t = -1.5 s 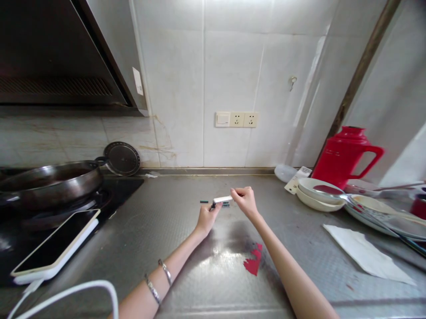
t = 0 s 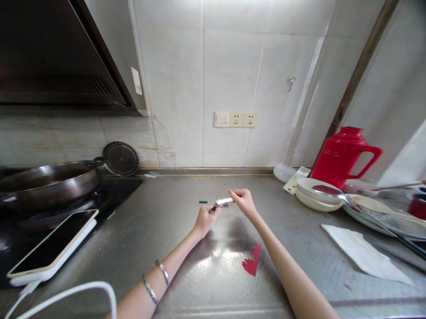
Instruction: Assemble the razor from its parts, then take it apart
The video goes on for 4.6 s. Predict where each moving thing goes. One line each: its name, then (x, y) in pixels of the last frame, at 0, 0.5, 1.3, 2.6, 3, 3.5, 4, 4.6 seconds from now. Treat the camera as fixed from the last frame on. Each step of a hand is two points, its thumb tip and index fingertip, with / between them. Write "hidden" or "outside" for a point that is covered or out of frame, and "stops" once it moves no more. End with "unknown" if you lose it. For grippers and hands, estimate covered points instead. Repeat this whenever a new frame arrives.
black and silver razor handle: (214, 208) (216, 208) (208, 200) (211, 200) (209, 198) (200, 198) (205, 206) (204, 201)
white toothbrush: (228, 200) (229, 199) (217, 193) (219, 209) (216, 208) (228, 191) (220, 204) (230, 201)
left hand: (222, 206)/(213, 218) (223, 207)/(214, 218) (216, 199)/(212, 211) (219, 200)/(213, 213) (216, 199)/(211, 211) (208, 197)/(200, 208) (212, 204)/(207, 213) (211, 198)/(204, 210)
right hand: (231, 191)/(237, 203) (231, 192)/(237, 205) (218, 199)/(216, 204) (219, 222)/(217, 229) (217, 221)/(215, 227) (232, 198)/(227, 204) (226, 195)/(232, 210) (235, 193)/(242, 208)

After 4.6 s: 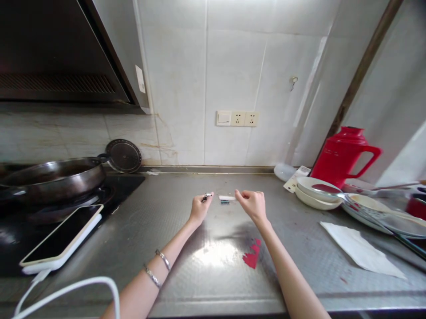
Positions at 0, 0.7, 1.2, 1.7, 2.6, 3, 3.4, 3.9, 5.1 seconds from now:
black and silver razor handle: (206, 198) (213, 202) (212, 199) (210, 194) (202, 188) (203, 190) (202, 191) (201, 191) (214, 196)
white toothbrush: (231, 198) (229, 195) (232, 193) (232, 186) (221, 190) (216, 192) (219, 192) (215, 193) (230, 190)
left hand: (213, 195)/(206, 207) (223, 203)/(216, 211) (221, 200)/(214, 209) (212, 195)/(215, 199) (206, 190)/(208, 193) (208, 192)/(209, 194) (208, 192)/(209, 194) (206, 192)/(207, 194) (215, 196)/(217, 201)
right hand: (236, 190)/(243, 204) (237, 188)/(239, 201) (240, 188)/(242, 202) (231, 193)/(230, 187) unknown

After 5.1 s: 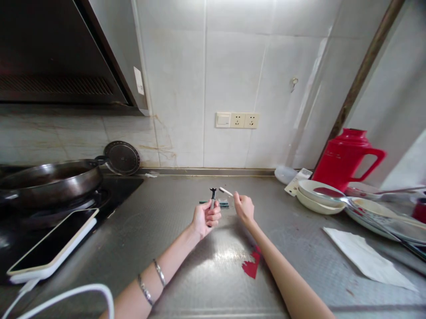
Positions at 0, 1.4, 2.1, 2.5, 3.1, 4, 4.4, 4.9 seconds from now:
black and silver razor handle: (212, 200) (205, 195) (207, 202) (208, 201) (207, 201) (206, 200) (213, 202) (211, 200)
white toothbrush: (230, 194) (217, 222) stops
dark razor blade cartridge: (224, 203) (224, 203) (224, 203) (222, 203) (222, 203) (220, 192) (215, 190) (214, 187)
left hand: (214, 200)/(216, 206) (205, 194)/(209, 198) (209, 198)/(212, 203) (209, 199)/(213, 204) (210, 199)/(213, 204) (209, 199)/(211, 200) (219, 207)/(218, 203) (217, 205)/(216, 200)
right hand: (235, 192)/(234, 206) (216, 211)/(219, 215) (228, 196)/(227, 197) (224, 203)/(222, 204) (225, 202)/(224, 204) (224, 194)/(219, 192) (221, 191)/(215, 191) (221, 189)/(215, 187)

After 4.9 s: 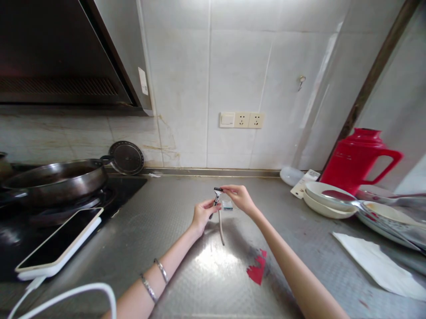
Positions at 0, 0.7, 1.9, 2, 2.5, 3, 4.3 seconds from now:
left hand: (221, 207)/(220, 201) (221, 206)/(220, 200) (221, 206)/(221, 202) (221, 206)/(221, 202) (222, 207)/(221, 204) (223, 208)/(221, 205) (216, 199)/(222, 204)

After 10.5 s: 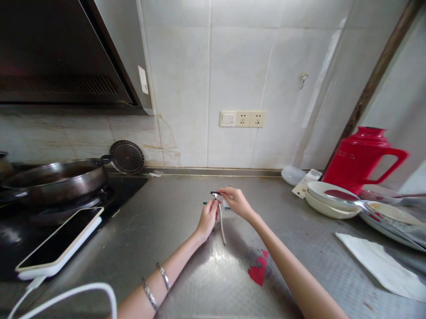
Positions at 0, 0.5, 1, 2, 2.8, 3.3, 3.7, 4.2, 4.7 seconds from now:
black and silver razor handle: (215, 200) (214, 207) (207, 205) (214, 216) stops
dark razor blade cartridge: (215, 192) (211, 190) (201, 188) (212, 205) stops
green razor blade cartridge: (205, 203) (205, 203) (205, 203) (205, 203) (205, 203) (208, 202) (208, 197) (222, 194) (228, 200)
left hand: (218, 200)/(222, 205) (216, 199)/(219, 200) (209, 196)/(209, 197) (203, 198)/(205, 204) (205, 201)/(206, 200) (205, 201)/(206, 203) (205, 198)/(206, 200) (217, 197)/(219, 197) (217, 194)/(217, 190)
right hand: (222, 193)/(215, 193) (225, 191)/(219, 189) (210, 210)/(216, 215) (215, 220)/(218, 227) (234, 194)/(234, 203) (240, 195)/(239, 202) (237, 194)/(236, 200) (226, 198)/(224, 196) (233, 201)/(232, 201)

